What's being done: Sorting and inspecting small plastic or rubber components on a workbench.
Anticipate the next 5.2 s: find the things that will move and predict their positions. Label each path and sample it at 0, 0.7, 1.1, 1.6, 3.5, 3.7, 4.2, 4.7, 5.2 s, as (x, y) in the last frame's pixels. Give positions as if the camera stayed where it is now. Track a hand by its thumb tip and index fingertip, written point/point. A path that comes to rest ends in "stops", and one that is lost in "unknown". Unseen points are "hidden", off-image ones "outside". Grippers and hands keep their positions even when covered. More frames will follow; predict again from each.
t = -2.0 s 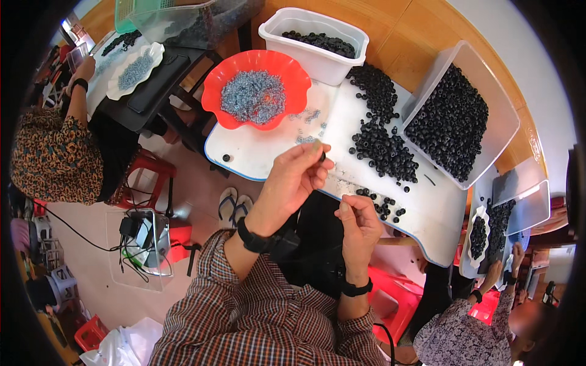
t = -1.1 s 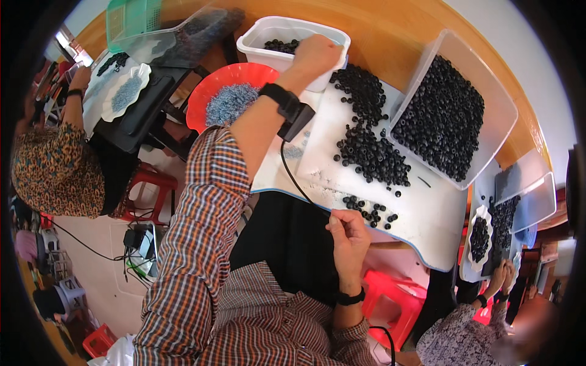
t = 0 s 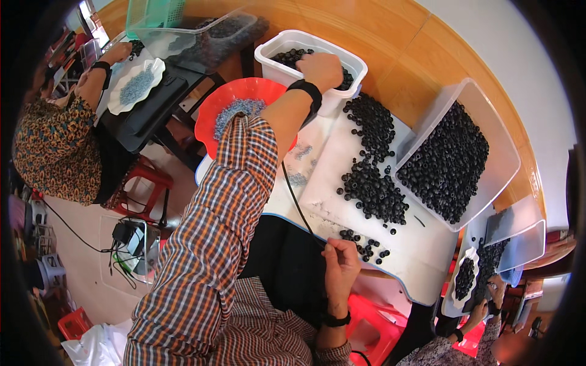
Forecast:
small blue-grey insert: hidden hidden hidden hidden hidden hidden hidden (294, 208) (309, 235)
thin threading needle with dark cord: hidden hidden hidden hidden (290, 259) (290, 257) (288, 257) (298, 229) (318, 238)
left hand: (334, 73)/(328, 68) (308, 68)/(303, 64) (321, 68)/(311, 65) (326, 89)/(327, 89) (283, 181)/(283, 174) (282, 176)/(285, 168) (281, 173)/(280, 171) (286, 202)/(294, 203) (305, 228)/(311, 225)
right hand: (329, 246)/(331, 243) (327, 248)/(328, 244) (324, 250)/(327, 244) (323, 252)/(325, 247) (300, 248)/(300, 243) (299, 247)/(299, 242) (297, 247)/(297, 242) (302, 241)/(304, 234) (311, 243)/(312, 235)

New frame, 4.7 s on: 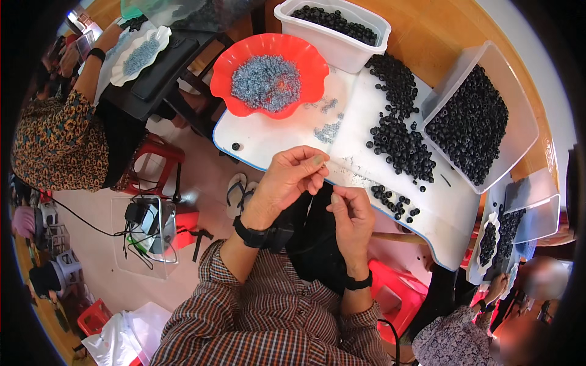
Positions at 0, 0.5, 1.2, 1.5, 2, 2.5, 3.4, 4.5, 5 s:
black plastic bead: hidden hidden hidden (373, 188) (374, 190) (369, 188) (366, 201) stops
small blue-grey insert: (326, 163) (342, 191) (373, 207) (391, 215) (379, 212) (374, 208) (371, 204) hidden hidden
thin threading needle with dark cord: (330, 186) (350, 196) (375, 208) (384, 212) (373, 208) (369, 205) (369, 210) (364, 217) hidden
left hand: (317, 156)/(325, 158) (338, 184)/(344, 180) (373, 199)/(375, 198) (366, 189)/(367, 185) (368, 191)/(373, 183) (365, 190)/(369, 184) (358, 198)/(367, 193) (355, 200)/(364, 196) (356, 201)/(365, 198)
right hand: (334, 198)/(336, 191) (345, 199)/(346, 191) (374, 212)/(375, 210) (394, 218)/(394, 214) (386, 214)/(384, 209) (378, 208)/(377, 204) (373, 210)/(377, 203) (366, 210)/(371, 204) (366, 211)/(370, 205)

